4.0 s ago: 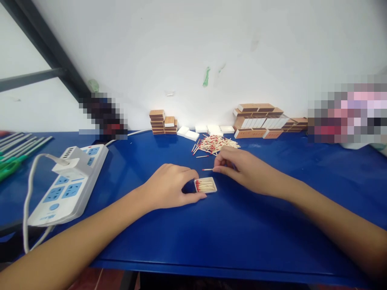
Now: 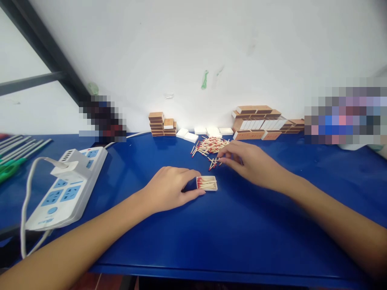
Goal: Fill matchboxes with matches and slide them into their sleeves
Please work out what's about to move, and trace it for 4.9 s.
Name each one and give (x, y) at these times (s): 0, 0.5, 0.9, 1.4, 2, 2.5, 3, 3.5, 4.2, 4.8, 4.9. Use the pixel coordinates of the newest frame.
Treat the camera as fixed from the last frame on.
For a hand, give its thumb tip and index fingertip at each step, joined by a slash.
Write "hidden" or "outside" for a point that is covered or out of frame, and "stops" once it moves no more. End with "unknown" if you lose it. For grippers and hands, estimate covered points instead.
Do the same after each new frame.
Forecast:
red-tipped match: hidden (216, 166) (211, 167) (220, 166) (206, 178) (206, 180) hidden hidden hidden hidden hidden
right hand: (221, 161)/(217, 161) (221, 163)/(225, 167) (216, 168)/(219, 171) (225, 167)/(228, 167) (210, 177)/(213, 182) (212, 180)/(218, 184) (210, 179)/(215, 183) (216, 163)/(220, 167) (224, 159)/(232, 162) (219, 173)/(218, 171) (219, 174)/(209, 165)

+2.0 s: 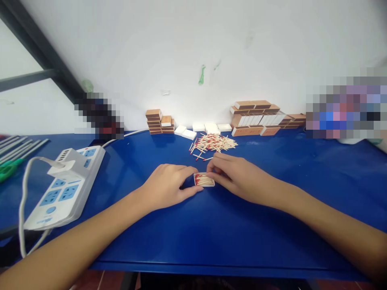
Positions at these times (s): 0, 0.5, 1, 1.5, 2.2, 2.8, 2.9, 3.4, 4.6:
red-tipped match: hidden hidden hidden hidden hidden (210, 166) (211, 164) (201, 165) hidden
right hand: (208, 173)/(211, 178) (210, 177)/(216, 180) (208, 175)/(213, 179) (215, 159)/(219, 163) (222, 155)/(231, 158) (217, 169)/(216, 167) (217, 170)/(207, 162) (204, 164)/(205, 165) (209, 170)/(211, 174)

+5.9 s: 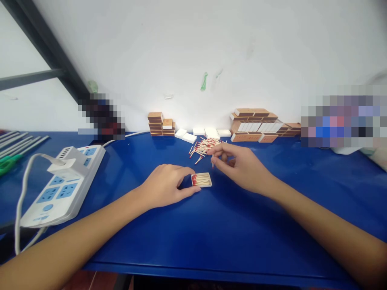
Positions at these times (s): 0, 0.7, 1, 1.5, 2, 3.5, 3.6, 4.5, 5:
white matchbox tray: (201, 180) (200, 178) (203, 184) (201, 179) (197, 172) (200, 177) (200, 177) (198, 165) (197, 166)
brown matchbox sleeve: (293, 126) (293, 126) (293, 126) (293, 126) (293, 126) (295, 124) (290, 126) (220, 161) (216, 164)
red-tipped match: (199, 160) (199, 160) (200, 163) (206, 165) stops
left hand: (199, 187)/(197, 176) (197, 186)/(194, 176) (200, 192)/(196, 181) (197, 186)/(195, 177) (196, 181)/(192, 175) (197, 184)/(195, 174) (197, 184)/(195, 174) (195, 173)/(195, 165) (197, 173)/(196, 165)
right hand: (213, 160)/(208, 159) (207, 166)/(203, 167) (201, 164)/(199, 165) (210, 159)/(203, 158) (202, 172)/(203, 174) (287, 126)/(295, 132) unknown

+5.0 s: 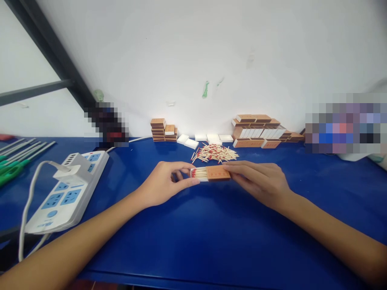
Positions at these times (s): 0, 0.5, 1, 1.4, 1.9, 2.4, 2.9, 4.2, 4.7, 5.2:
white matchbox tray: (200, 174) (197, 178) (197, 163) hidden hidden hidden hidden hidden hidden hidden
brown matchbox sleeve: (218, 172) (206, 177) (206, 164) (182, 126) (174, 128) (173, 126) stops
white matchbox tray: (192, 143) (192, 143) (192, 143) (192, 143) (192, 143) (192, 143) (192, 143) (192, 143) (193, 144) (210, 172)
left hand: (199, 181)/(198, 172) (208, 190)/(202, 170) (196, 172)/(190, 158) (172, 150)/(170, 137) (178, 156)/(177, 137) (172, 150)/(174, 142) (174, 151)/(176, 147) (183, 170)/(186, 169) (191, 147)/(191, 143) (211, 177)/(204, 177)
right hand: (233, 173)/(223, 169) (217, 191)/(206, 164) (204, 173)/(207, 160) (179, 129)/(187, 127) (172, 128)/(178, 130) (173, 130)/(176, 124) (186, 131)/(188, 126) (299, 119)/(300, 115) (248, 148)/(243, 146) (236, 159)/(233, 161)

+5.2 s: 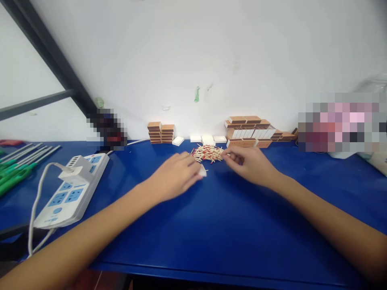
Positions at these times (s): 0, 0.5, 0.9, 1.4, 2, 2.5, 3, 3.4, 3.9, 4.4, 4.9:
white matchbox tray: (201, 171) (198, 189) (200, 186) (197, 180) (199, 180) (200, 181) (200, 183) (200, 183) (200, 183) (197, 180) (198, 177)
bunch of red-tipped matches: hidden hidden hidden hidden hidden hidden hidden (223, 153) (227, 156) (225, 154) (202, 172)
left hand: (200, 175)/(195, 175) (197, 200)/(194, 182) (200, 194)/(195, 182) (198, 187)/(193, 177) (198, 188)/(197, 174) (196, 188)/(198, 178) (197, 191)/(198, 180) (197, 191)/(198, 180) (197, 191)/(199, 180) (194, 187)/(196, 177) (196, 183)/(196, 175)
right hand: (225, 158)/(222, 160) (203, 169)/(202, 173) (203, 168)/(206, 172) (199, 181)/(201, 185) (200, 185)/(200, 188) (225, 149)/(229, 156) (218, 157)/(221, 154) (221, 157)/(221, 155) (226, 158)/(228, 161) (225, 156)/(226, 159) (207, 173)/(207, 175)

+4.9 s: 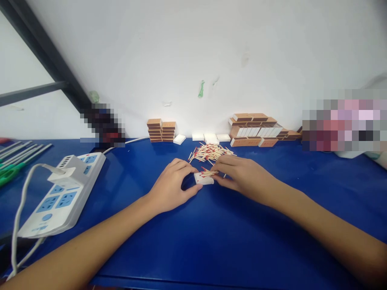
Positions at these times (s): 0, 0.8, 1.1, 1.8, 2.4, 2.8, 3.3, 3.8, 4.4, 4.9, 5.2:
white matchbox tray: (204, 179) (205, 180) (204, 182) (203, 188) (206, 188) (206, 189) (207, 183) (204, 177) (200, 172) (201, 177) (198, 172)
bunch of red-tipped matches: (209, 173) (205, 179) (204, 180) (205, 184) (206, 187) (206, 188) (209, 182) (204, 176) (200, 169) (201, 175) (198, 169)
left hand: (203, 185)/(202, 176) (202, 188)/(201, 176) (204, 189)/(201, 179) (207, 195)/(205, 186) (211, 197)/(208, 185) (211, 197)/(207, 186) (206, 191)/(204, 180) (204, 185)/(201, 175) (200, 179)/(195, 171) (200, 184)/(198, 175) (196, 177)/(193, 171)
right hand: (215, 175)/(214, 177) (217, 175)/(213, 177) (214, 184)/(209, 185) (208, 191)/(211, 195) (210, 193)/(212, 197) (209, 190)/(215, 194) (217, 167)/(210, 168) (206, 173)/(209, 175) (212, 171)/(213, 176) (212, 174)/(212, 179) (208, 188)/(212, 184)

